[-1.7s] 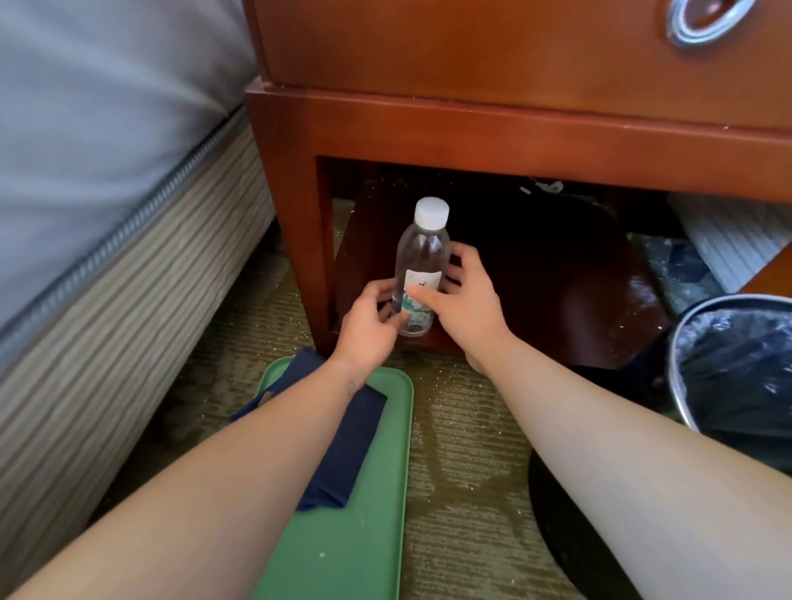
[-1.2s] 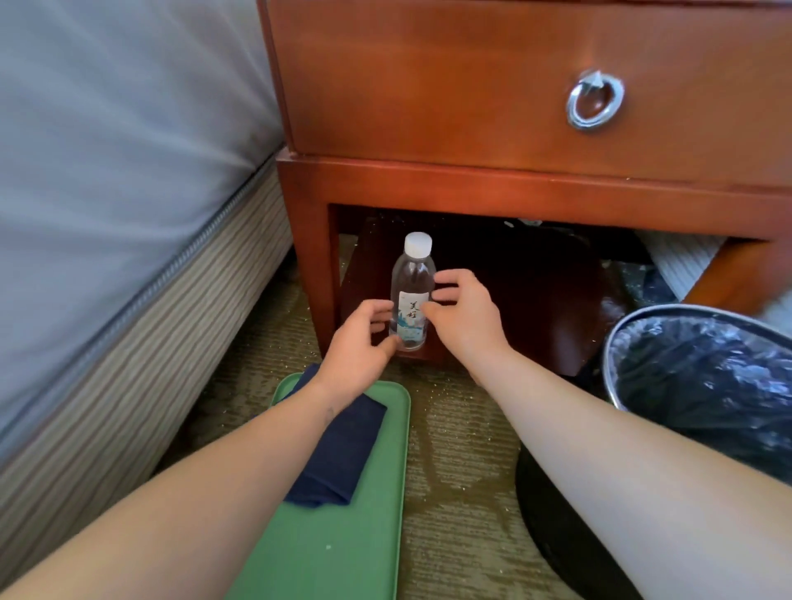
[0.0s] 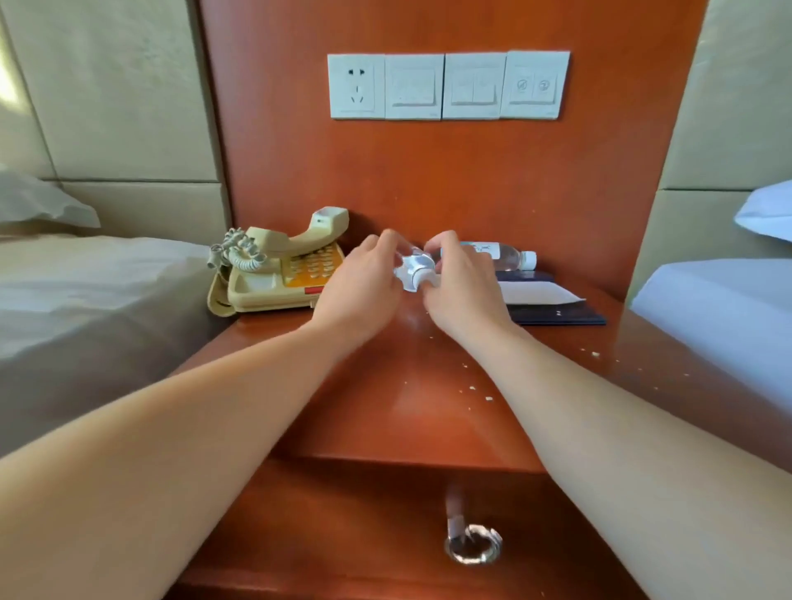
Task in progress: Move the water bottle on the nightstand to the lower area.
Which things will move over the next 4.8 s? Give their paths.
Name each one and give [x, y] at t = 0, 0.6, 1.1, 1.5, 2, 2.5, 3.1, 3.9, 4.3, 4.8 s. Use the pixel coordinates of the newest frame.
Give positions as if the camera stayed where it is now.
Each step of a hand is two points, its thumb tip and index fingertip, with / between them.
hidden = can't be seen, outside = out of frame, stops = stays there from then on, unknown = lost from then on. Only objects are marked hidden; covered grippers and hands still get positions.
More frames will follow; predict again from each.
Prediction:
clear water bottle with white cap: [416, 267] [404, 242] [444, 200] [394, 310] outside outside outside outside stops
left hand: [384, 279]/[402, 255] [376, 265]/[379, 218] [447, 294]/[388, 241] [374, 404]/[355, 342] outside outside outside/[319, 594] outside outside [311, 290]/[314, 246]
right hand: [427, 277]/[427, 250] [422, 220]/[429, 207] [488, 73]/[497, 90] [377, 24]/[456, 113] outside outside outside outside/[411, 585] outside [624, 289]/[588, 266]

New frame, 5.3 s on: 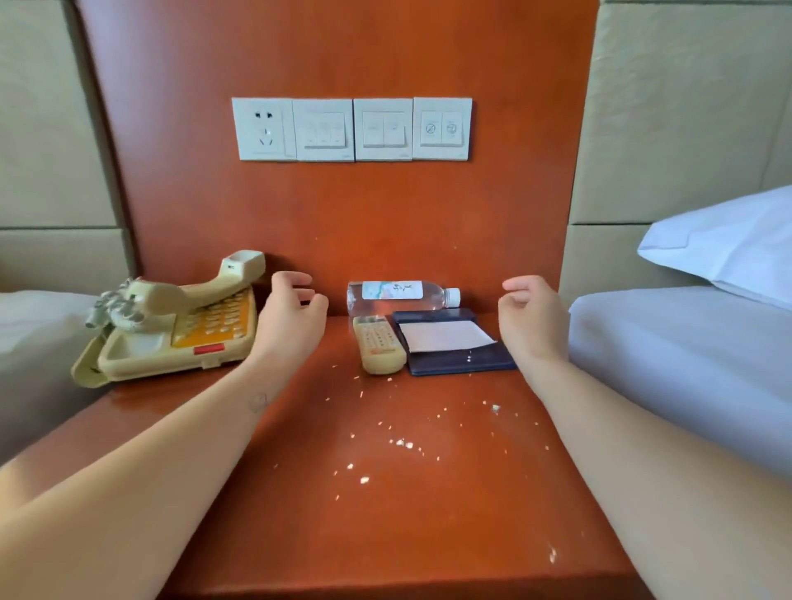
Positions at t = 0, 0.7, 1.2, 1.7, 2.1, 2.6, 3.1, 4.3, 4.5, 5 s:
clear water bottle with white cap: [401, 297] [401, 296] [428, 281] [410, 295] [292, 442] outside outside outside stops
left hand: [314, 293]/[308, 277] [362, 285]/[352, 297] [365, 284]/[367, 279] [302, 298]/[307, 272] outside/[162, 513] outside outside outside outside [144, 599]/[138, 531]
right hand: [515, 298]/[505, 283] [447, 291]/[447, 308] [489, 278]/[488, 268] [515, 309]/[520, 283] [475, 220]/[461, 157] outside outside outside outside [450, 449]/[419, 492]

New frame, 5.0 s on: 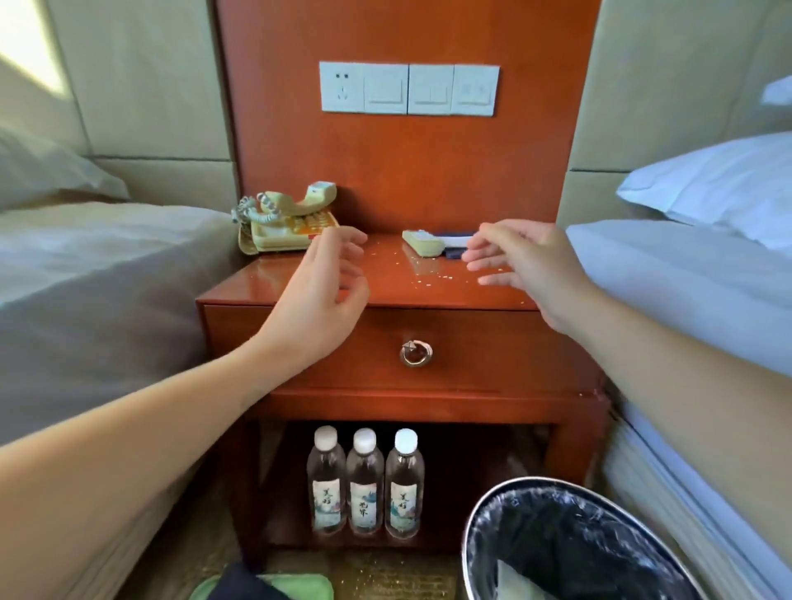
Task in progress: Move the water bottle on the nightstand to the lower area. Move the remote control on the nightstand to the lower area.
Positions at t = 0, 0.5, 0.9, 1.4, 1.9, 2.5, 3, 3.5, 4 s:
beige remote control: [422, 242] [422, 242] [423, 241] [426, 209] [384, 255] [338, 564] outside outside outside
left hand: [363, 275]/[369, 241] [408, 231]/[406, 228] [418, 232]/[424, 238] [425, 218]/[423, 207] [376, 279]/[362, 248] outside/[315, 560] outside outside outside
right hand: [480, 229]/[466, 246] [472, 223]/[455, 221] [431, 232]/[436, 251] [442, 207]/[439, 207] [401, 245]/[397, 236] [366, 571]/[359, 533] outside outside outside

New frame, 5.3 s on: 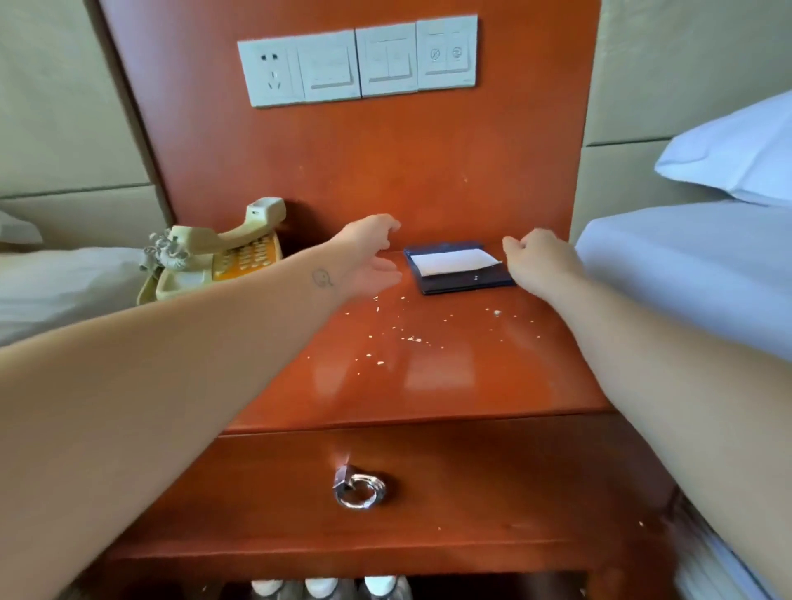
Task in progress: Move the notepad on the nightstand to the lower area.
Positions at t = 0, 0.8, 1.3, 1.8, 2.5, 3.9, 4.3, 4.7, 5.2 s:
dark blue notepad holder with white paper: [457, 266] [394, 177] [370, 200] [284, 187] [104, 543] outside outside outside outside
left hand: [400, 232]/[393, 248] [358, 208]/[355, 201] [340, 203]/[347, 190] [260, 198]/[268, 181] outside/[63, 492] outside outside outside outside
right hand: [515, 238]/[518, 262] [454, 230]/[452, 177] [445, 246]/[427, 206] [390, 249]/[366, 177] [260, 577]/[250, 465] outside outside outside outside

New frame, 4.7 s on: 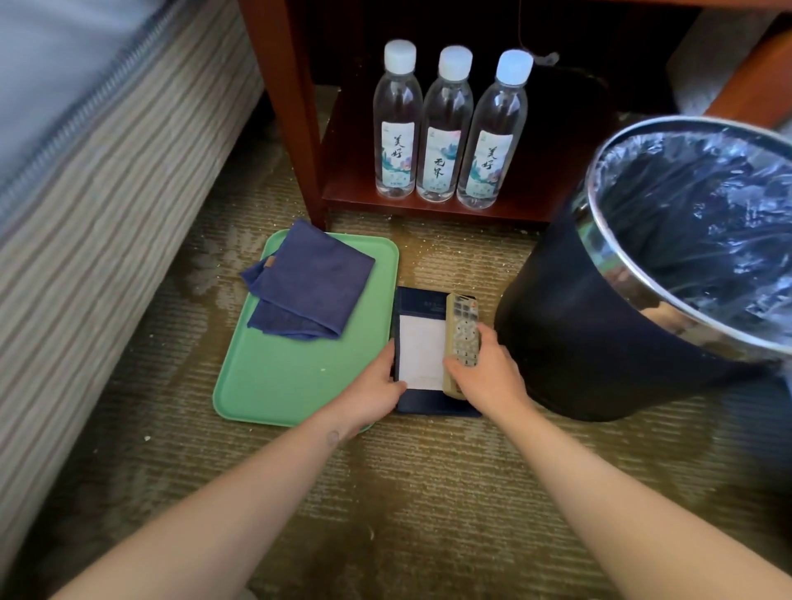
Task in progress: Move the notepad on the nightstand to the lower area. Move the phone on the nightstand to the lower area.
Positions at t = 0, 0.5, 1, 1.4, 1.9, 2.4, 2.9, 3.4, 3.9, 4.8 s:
left hand: [399, 389]/[412, 337] [408, 369]/[413, 313] [364, 98]/outside unknown
right hand: [445, 356]/[476, 321] [438, 361]/[478, 318] [393, 187]/[393, 110] unknown

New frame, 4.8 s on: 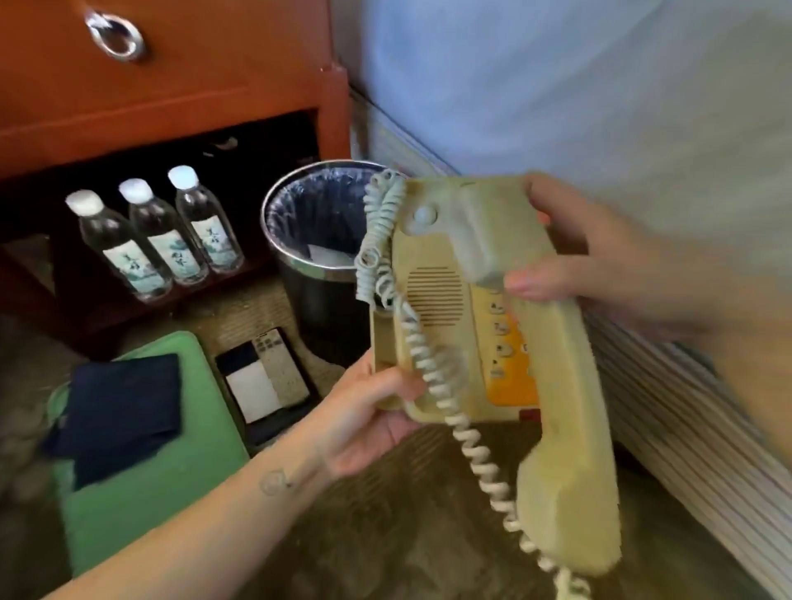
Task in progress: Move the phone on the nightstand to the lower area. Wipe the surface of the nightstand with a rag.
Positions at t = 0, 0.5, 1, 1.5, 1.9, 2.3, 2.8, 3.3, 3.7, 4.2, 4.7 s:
beige corded telephone with orange keypad: [468, 303] [474, 445] [460, 454] [459, 453] [457, 451] [458, 449] [448, 408] [385, 437] [385, 437] hidden hidden
dark blue rag: [118, 414] [118, 414] [118, 414] [118, 414] [118, 414] [118, 414] [118, 414] [118, 414] [124, 404] [102, 419] [118, 352]
left hand: [430, 409]/[449, 349] [443, 496]/[452, 455] [416, 496]/[441, 456] [375, 473]/[377, 476] [410, 439]/[414, 410] [444, 440]/[426, 413] [419, 417]/[406, 402] [118, 394]/[97, 388] [106, 427]/[68, 422] [74, 416]/[61, 441] [73, 330]/[20, 322]
right hand: [509, 292]/[479, 230] [461, 400]/[492, 376] [451, 410]/[484, 388] [451, 386]/[486, 365] [430, 422]/[442, 386] [461, 409]/[504, 419] [459, 356]/[463, 350] [173, 368]/[168, 371] [170, 413]/[167, 386] [125, 411]/[119, 413] [109, 272]/[98, 293]

